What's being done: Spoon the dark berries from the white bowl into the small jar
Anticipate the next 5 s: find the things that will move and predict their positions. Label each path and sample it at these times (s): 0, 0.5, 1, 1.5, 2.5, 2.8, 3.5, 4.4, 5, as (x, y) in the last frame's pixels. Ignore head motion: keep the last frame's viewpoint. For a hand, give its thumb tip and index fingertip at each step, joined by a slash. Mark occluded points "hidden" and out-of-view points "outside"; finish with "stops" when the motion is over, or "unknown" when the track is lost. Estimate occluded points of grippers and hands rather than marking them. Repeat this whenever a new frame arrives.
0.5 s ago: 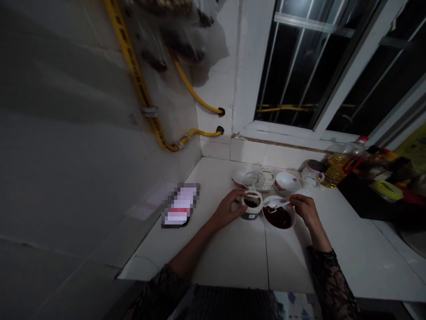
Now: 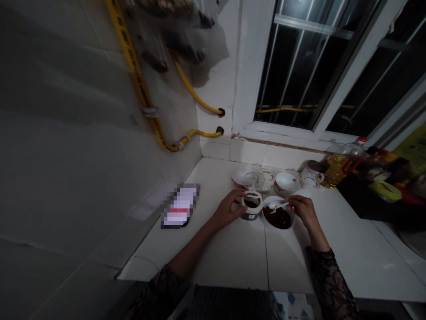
small white plastic spoon: (281, 206) (280, 202) (267, 200) (274, 204) (280, 205) (279, 201) (282, 200) (277, 208) (279, 210)
right hand: (288, 200)/(287, 201) (290, 195)/(289, 197) (280, 200)/(273, 199) (282, 200)/(277, 201) (288, 200)/(286, 200) (288, 196)/(286, 196) (291, 196)/(288, 197) (283, 202)/(280, 205) (286, 204)/(283, 206)

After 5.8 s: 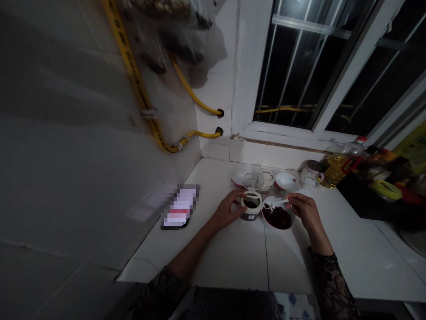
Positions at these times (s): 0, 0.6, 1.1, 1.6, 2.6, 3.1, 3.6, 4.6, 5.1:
small white plastic spoon: (281, 203) (281, 198) (277, 207) (280, 207) (269, 199) (274, 204) (280, 205) (274, 195) (281, 200)
right hand: (288, 197)/(285, 198) (293, 195)/(289, 196) (284, 200)/(282, 203) (289, 201)/(286, 202) (282, 201)/(275, 200) (280, 201)/(276, 204) (288, 199)/(286, 201) (287, 194)/(282, 194) (291, 196)/(287, 197)

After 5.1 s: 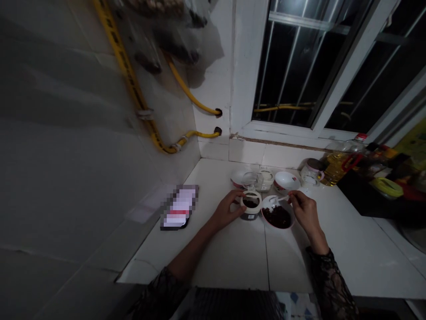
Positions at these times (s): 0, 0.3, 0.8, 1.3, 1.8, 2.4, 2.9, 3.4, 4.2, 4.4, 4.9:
small white plastic spoon: (281, 199) (274, 204) (281, 205) (281, 205) (281, 206) (280, 202) (260, 200) (275, 205) (281, 206) (280, 203) (270, 195)
right hand: (291, 195)/(286, 196) (280, 201)/(276, 203) (289, 199)/(287, 200) (288, 200)/(286, 201) (288, 200)/(286, 201) (289, 197)/(287, 198) (270, 205)/(262, 204) (284, 201)/(279, 202) (288, 199)/(286, 200) (289, 200)/(287, 199) (283, 193)/(279, 194)

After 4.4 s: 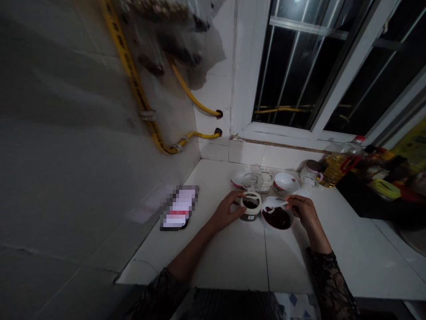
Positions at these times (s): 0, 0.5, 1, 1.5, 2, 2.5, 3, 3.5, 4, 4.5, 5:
small white plastic spoon: (280, 204) (270, 196) (279, 200) (276, 208) (280, 205) (279, 204) (259, 204) (276, 206) (280, 207) (280, 206) (271, 196)
right hand: (288, 200)/(286, 200) (283, 194)/(278, 195) (289, 196)/(284, 197) (283, 201)/(281, 203) (287, 201)/(285, 201) (288, 199)/(287, 199) (270, 207)/(263, 205) (285, 202)/(280, 201) (287, 200)/(285, 202) (288, 200)/(286, 201) (283, 194)/(280, 194)

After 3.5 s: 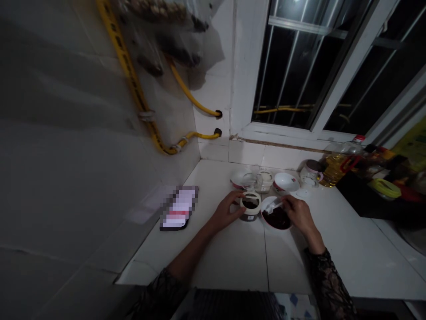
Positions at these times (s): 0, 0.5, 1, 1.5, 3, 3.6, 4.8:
small white plastic spoon: (276, 206) (280, 207) (280, 206) (271, 196) (281, 213) (279, 206) (281, 205)

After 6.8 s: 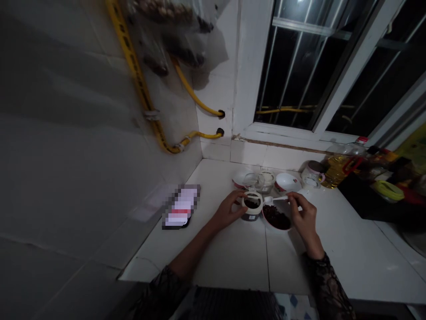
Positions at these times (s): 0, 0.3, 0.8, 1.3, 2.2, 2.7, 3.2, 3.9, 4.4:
small white plastic spoon: (278, 198) (276, 206) (282, 205) (282, 205) (261, 201) (276, 205) (276, 206) (279, 205) (273, 198)
right hand: (290, 196)/(284, 196) (284, 200)/(280, 200) (288, 198)/(285, 199) (289, 198)/(286, 200) (273, 207)/(265, 205) (285, 200)/(281, 200) (283, 200)/(280, 202) (286, 200)/(283, 201) (286, 196)/(281, 195)

